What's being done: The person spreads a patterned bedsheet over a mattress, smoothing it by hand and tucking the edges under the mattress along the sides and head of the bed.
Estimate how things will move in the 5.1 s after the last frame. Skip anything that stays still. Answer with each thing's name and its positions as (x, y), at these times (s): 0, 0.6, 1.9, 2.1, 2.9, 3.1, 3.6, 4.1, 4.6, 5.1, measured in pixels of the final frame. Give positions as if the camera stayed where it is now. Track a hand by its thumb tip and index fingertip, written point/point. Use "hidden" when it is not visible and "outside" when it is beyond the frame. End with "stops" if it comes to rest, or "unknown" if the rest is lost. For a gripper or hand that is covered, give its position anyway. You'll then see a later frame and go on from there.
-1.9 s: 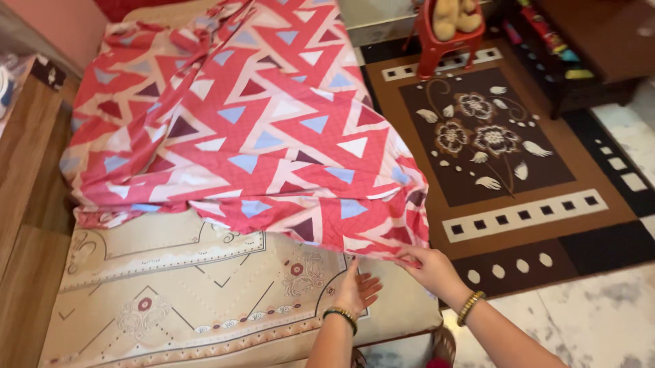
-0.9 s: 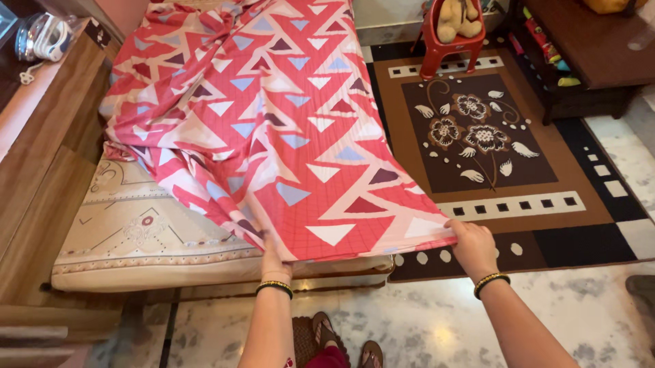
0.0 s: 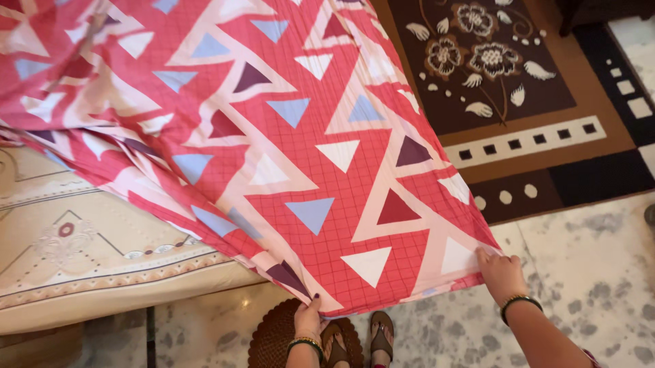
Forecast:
pink triangle-patterned bedsheet: (256, 128) (256, 132) (251, 161) (255, 162) (232, 144) (220, 142) (215, 138) (173, 114) (86, 111) (46, 129)
left hand: (318, 294)/(319, 293) (321, 294)/(325, 294) (145, 293)/(147, 298) (155, 295)/(157, 298) (251, 219)/(228, 210) (170, 264)/(153, 272) (99, 241)/(69, 260) (95, 204)/(95, 202) outside/(27, 197) outside
right hand: (492, 267)/(482, 247) (381, 272)/(366, 297) (445, 242)/(442, 239) (443, 242)/(444, 243) (374, 183)/(383, 167) (391, 193)/(410, 183) (239, 160)/(252, 141) (85, 181)/(102, 161) outside/(5, 237) (46, 183)/(47, 189)

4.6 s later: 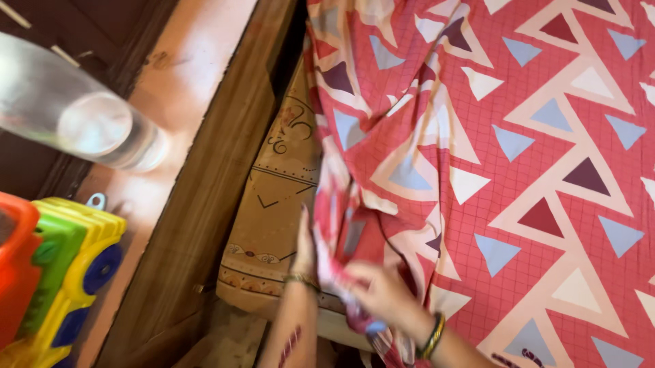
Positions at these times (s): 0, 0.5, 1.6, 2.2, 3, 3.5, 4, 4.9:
pink triangle-patterned bedsheet: (481, 174) (453, 192) (415, 235) (395, 218) (378, 228) (376, 221) (381, 216) (386, 209)
left hand: (305, 211)/(335, 211) (322, 318)/(329, 301) (266, 317)/(215, 278) (236, 291)/(229, 284) (229, 312)/(219, 310) (245, 298)/(236, 294) (249, 297)/(246, 305) (273, 308)/(274, 307)
right hand: (344, 283)/(342, 282) (399, 237)/(382, 232) (300, 209)/(291, 202) (296, 188)/(284, 183) (294, 160)/(279, 154) (299, 128)/(296, 121) (297, 139)/(294, 126) (302, 164)/(293, 135)

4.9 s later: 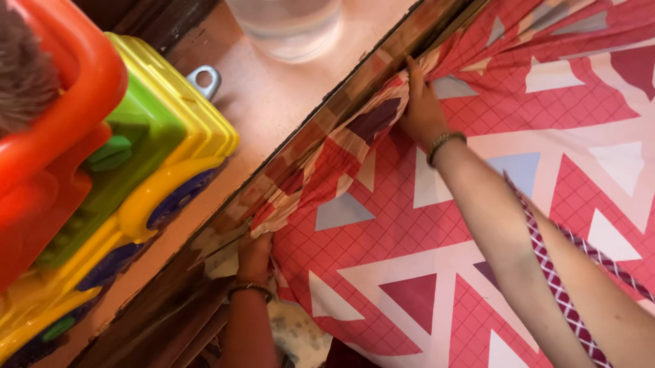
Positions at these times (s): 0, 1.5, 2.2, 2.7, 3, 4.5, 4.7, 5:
pink triangle-patterned bedsheet: (450, 215) (446, 210) (463, 221) (460, 235) (459, 237) (482, 166) (496, 175) (495, 180)
left hand: (267, 230)/(266, 228) (270, 218)/(277, 210) (306, 284)/(318, 288) (278, 280)/(291, 277) (262, 291)/(251, 289) (289, 280)/(299, 280) (271, 272)/(277, 263) (249, 233)/(254, 234)
right hand: (392, 105)/(408, 67) (393, 109)/(399, 95) (403, 100)/(408, 83) (404, 108)/(404, 80) (411, 136)/(407, 114) (444, 313)/(431, 306) (440, 304)/(431, 296) (426, 296)/(424, 295)

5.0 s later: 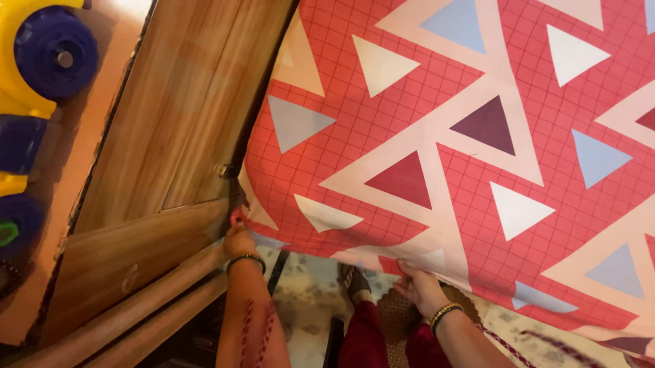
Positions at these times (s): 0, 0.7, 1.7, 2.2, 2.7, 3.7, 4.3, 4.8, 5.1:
pink triangle-patterned bedsheet: (461, 148) (463, 116) (459, 96) (469, 164) (486, 181) (489, 201) (488, 218) (532, 254) (543, 265)
left hand: (233, 216)/(239, 217) (307, 111)/(295, 126) (260, 85)/(277, 87) (281, 132)/(287, 132) (366, 220)/(386, 242) (383, 245)/(365, 252) (386, 237)/(378, 230) (401, 224)/(381, 225) (417, 235)/(401, 226)
right hand: (402, 261)/(401, 260) (333, 192)/(324, 172) (333, 148)/(339, 134) (411, 281)/(418, 271) outside/(501, 353) outside outside outside outside

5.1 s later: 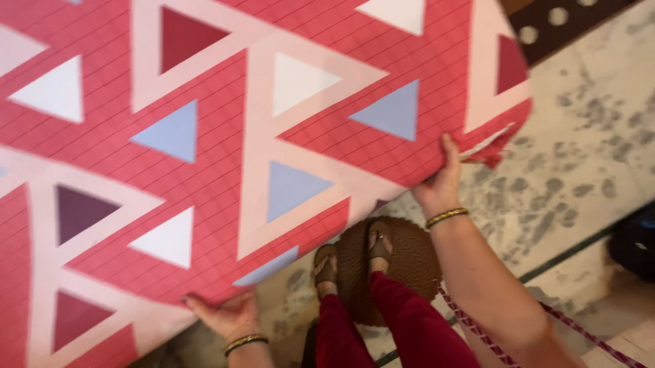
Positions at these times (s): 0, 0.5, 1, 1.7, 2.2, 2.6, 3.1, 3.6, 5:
pink triangle-patterned bedsheet: (225, 148) (370, 121) (420, 62) (346, 55) (463, 44) (533, 77) (412, 83) (430, 99) (384, 99)
left hand: (183, 301)/(204, 273) (282, 285)/(299, 279) (385, 238)/(398, 240) (453, 162)/(450, 123) (509, 197)/(526, 162) (552, 149)/(556, 135) (448, 110)/(438, 117) (487, 173)/(492, 168) (438, 162)/(414, 148)
right hand: (444, 137)/(426, 126) (514, 174)/(488, 159) (533, 125)/(507, 117) (588, 71)/(579, 74) (531, 173)/(526, 159) (553, 206)/(520, 203) (496, 208)/(486, 208) (501, 255)/(515, 225) (495, 243)/(453, 235)

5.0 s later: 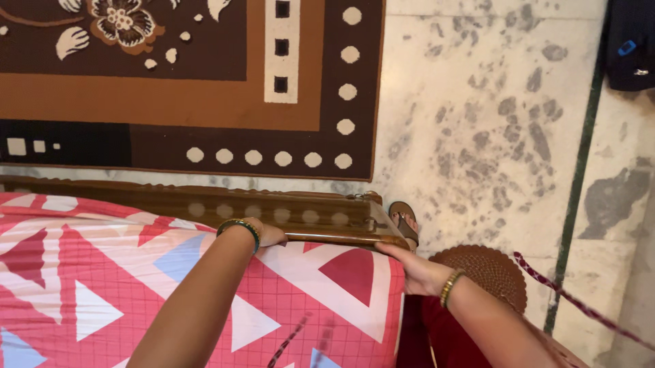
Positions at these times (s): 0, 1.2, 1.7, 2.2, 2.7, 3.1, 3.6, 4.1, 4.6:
pink triangle-patterned bedsheet: (174, 291) (176, 303) (136, 328) outside outside stops
left hand: (283, 244)/(270, 246) (360, 274)/(340, 240) (361, 292)/(353, 256) (277, 258)/(233, 262) (230, 241)/(220, 234) (77, 322)/(84, 313) outside outside outside
right hand: (379, 245)/(363, 260) (385, 255)/(385, 250) (397, 233)/(399, 227) (347, 234)/(341, 227) (224, 216)/(223, 221) (84, 167)/(93, 182) outside outside outside

